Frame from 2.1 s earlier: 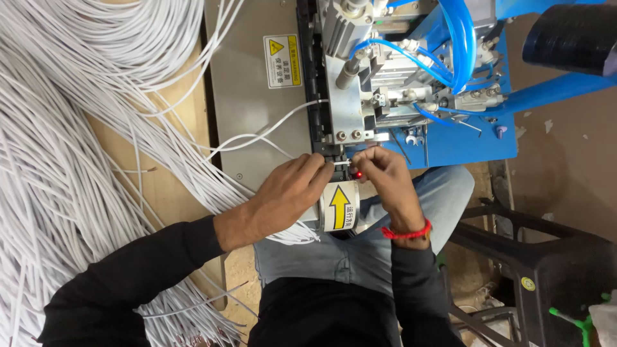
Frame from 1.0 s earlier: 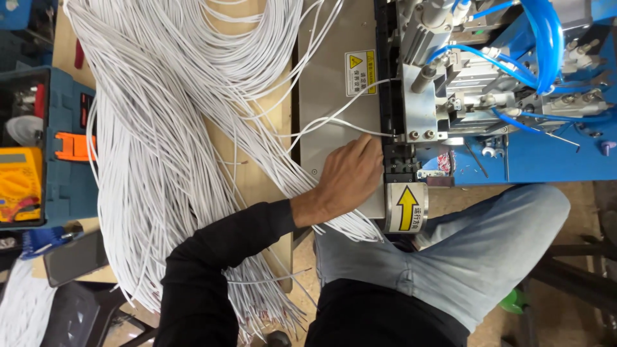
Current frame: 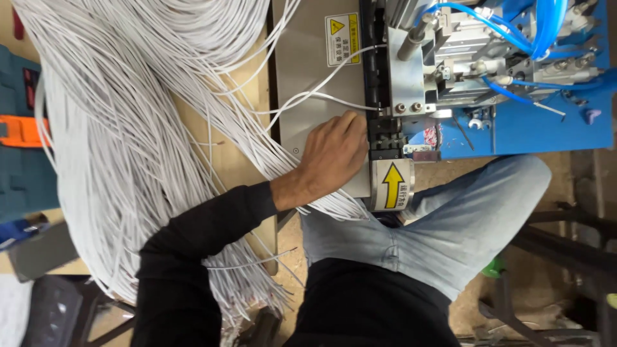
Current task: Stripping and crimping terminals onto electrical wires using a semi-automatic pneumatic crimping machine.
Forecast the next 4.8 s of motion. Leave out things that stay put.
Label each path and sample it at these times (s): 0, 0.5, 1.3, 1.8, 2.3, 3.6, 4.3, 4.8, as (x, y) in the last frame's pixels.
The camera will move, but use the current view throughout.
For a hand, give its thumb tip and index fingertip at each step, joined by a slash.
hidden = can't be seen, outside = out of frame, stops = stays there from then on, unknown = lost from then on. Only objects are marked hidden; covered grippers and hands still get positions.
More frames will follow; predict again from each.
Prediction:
left hand: (362, 144)/(359, 131) (363, 141)/(361, 126) (358, 141)/(355, 129) (362, 142)/(360, 128) (364, 141)/(362, 126) (386, 175)/(388, 166) (382, 174)/(391, 162) (381, 173)/(385, 166)
right hand: (543, 203)/(550, 185) (559, 190)/(563, 170) (541, 186)/(541, 166) unknown

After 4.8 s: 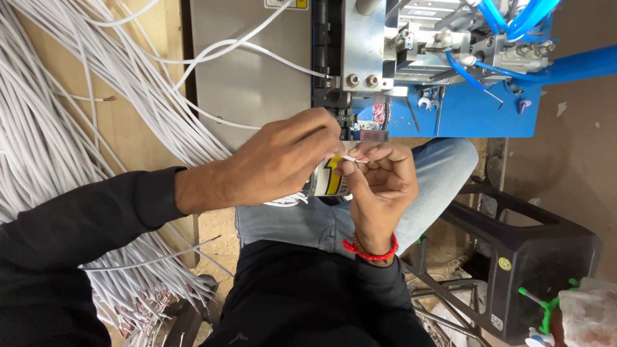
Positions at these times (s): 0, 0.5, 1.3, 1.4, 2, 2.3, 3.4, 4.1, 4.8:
white cable: (222, 120) (222, 124) (223, 115) (222, 115) (224, 116) (222, 115) (221, 105) (224, 106) (217, 104)
left hand: (330, 155)/(336, 148) (332, 150)/(328, 144) (313, 142)/(337, 132) (312, 138)/(336, 123) (310, 130)/(334, 112) (315, 134)/(333, 115) (308, 123)/(323, 104) (306, 132)/(322, 114) (296, 89)/(301, 72)
right hand: (350, 162)/(374, 153) (359, 166)/(380, 142) (367, 148)/(367, 142) (367, 133)/(365, 130) (364, 119)/(361, 115) (362, 119)/(358, 115) (352, 131)/(365, 119) (359, 123)/(358, 124) (291, 218)/(292, 202)

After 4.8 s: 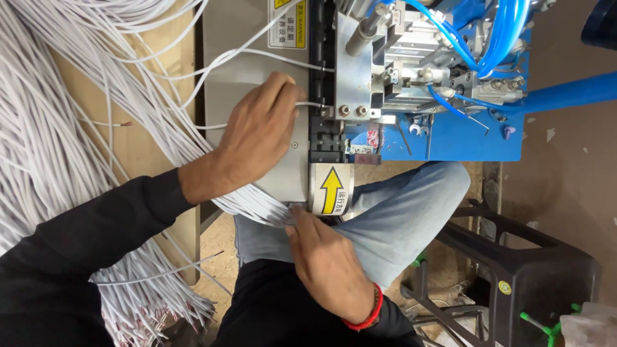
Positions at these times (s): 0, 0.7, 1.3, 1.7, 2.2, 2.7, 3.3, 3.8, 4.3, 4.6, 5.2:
white cable: (222, 126) (213, 122) (255, 116) stops
bundle of white cables: (166, 130) (166, 130) (177, 163) (160, 181) (165, 160) (153, 139) stops
white cable: hidden hidden hidden hidden (255, 161) (254, 163) (208, 121) (216, 135) (221, 135) (221, 144) (223, 150)
white cable: hidden hidden hidden hidden (278, 194) (225, 138) (207, 151) (220, 150) (221, 150) (222, 155) (225, 160)
left hand: (293, 113)/(298, 98) (293, 123)/(293, 113) (183, 157)/(211, 144) (158, 174)/(180, 182) (270, 184)/(277, 174) (313, 189)/(318, 194) (305, 140)/(308, 123) (318, 170)/(324, 155) (314, 174)/(328, 161) (312, 177)/(329, 162) (313, 179)/(323, 169)
right hand: (289, 231)/(290, 216) (279, 237)/(282, 207) (239, 224)/(233, 209) (209, 296)/(195, 284) (284, 228)/(294, 184) (321, 198)/(322, 191) (318, 176)/(320, 165) (334, 174)/(336, 165) (341, 179)/(362, 168) (337, 177)/(363, 154) (337, 181)/(345, 163)

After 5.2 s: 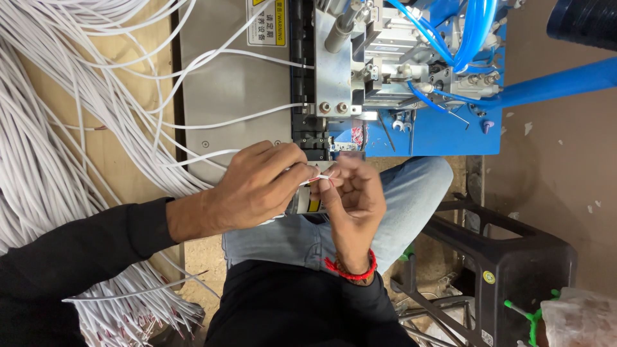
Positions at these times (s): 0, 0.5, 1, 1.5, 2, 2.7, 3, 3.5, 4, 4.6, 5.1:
white cable: (210, 154) (212, 152) (213, 150) (208, 135) (210, 133) (208, 135) (211, 138) (214, 139) (211, 145) (202, 147) (237, 136)
white cable: (212, 165) (213, 164) (211, 162) (192, 159) (194, 159) (192, 162) (196, 158) (197, 159) (200, 160) (197, 159) (206, 157)
left hand: (301, 181)/(310, 171) (300, 180)/(309, 173) (302, 182)/(308, 170) (295, 159)/(315, 143) (295, 167)/(321, 147) (289, 158)/(307, 141) (291, 153)/(300, 142) (292, 156)/(302, 144) (284, 159)/(299, 140) (279, 152)/(290, 139) (291, 160)/(293, 150)
right hand: (325, 182)/(332, 164) (326, 186)/(335, 168) (341, 182)/(333, 172) (340, 152)/(339, 148) (344, 161)/(343, 157) (337, 144)/(336, 143) (335, 145)/(336, 147) (336, 144)/(334, 139) (339, 136)/(335, 136) (353, 155)/(354, 152) (313, 183)/(321, 158)

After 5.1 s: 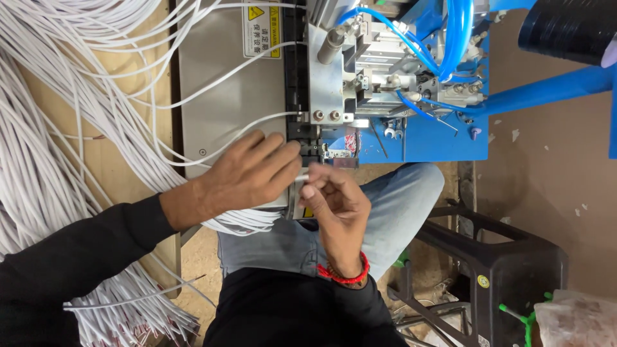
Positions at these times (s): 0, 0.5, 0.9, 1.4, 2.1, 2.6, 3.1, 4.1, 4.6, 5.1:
white cable: (202, 165) (210, 142) (210, 142) (210, 142) (208, 147) (207, 151) (206, 135) (206, 140) (206, 139) (211, 133)
left hand: (286, 166)/(288, 156) (298, 185)/(307, 170) (297, 188)/(305, 173) (295, 187)/(303, 172) (296, 186)/(298, 175) (290, 177)/(290, 173) (279, 163)/(305, 151) (281, 164)/(303, 144) (277, 167)/(299, 145) (288, 173)/(309, 153)
right hand: (308, 188)/(315, 163) (330, 182)/(346, 174) (325, 184)/(342, 174) (324, 184)/(345, 175) (321, 186)/(337, 177) (323, 189)/(325, 180) (336, 156)/(332, 155) (330, 149)/(329, 147) (332, 150)/(328, 146) (327, 188)/(326, 184)

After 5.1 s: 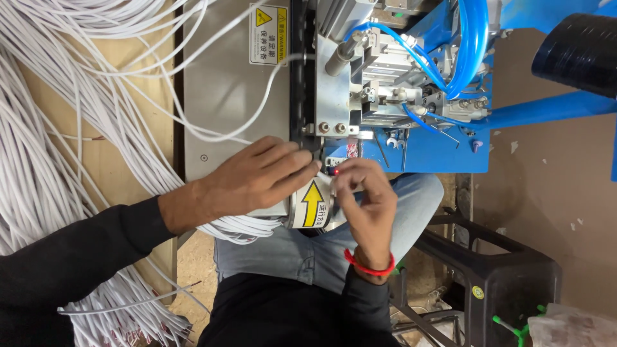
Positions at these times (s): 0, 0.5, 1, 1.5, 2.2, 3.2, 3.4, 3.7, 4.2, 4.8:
white cable: (217, 137) (211, 145) (211, 145) (211, 140) (207, 151) (210, 136) (211, 138) (210, 143) (211, 141) (211, 137)
left hand: (292, 179)/(315, 161) (286, 172)/(309, 153) (283, 173)/(305, 154) (292, 178)/(315, 162) (291, 176)/(305, 162) (292, 177)/(308, 161) (290, 180)/(312, 159) (287, 176)/(306, 154) stops
right hand: (331, 195)/(330, 191) (335, 158)/(332, 156) (335, 158)/(332, 153) (342, 173)/(340, 167) (332, 186)/(332, 180) (338, 176)/(336, 174) (338, 170)/(338, 167) (335, 157)/(333, 154) (335, 158)/(333, 157) (334, 158)/(331, 152)

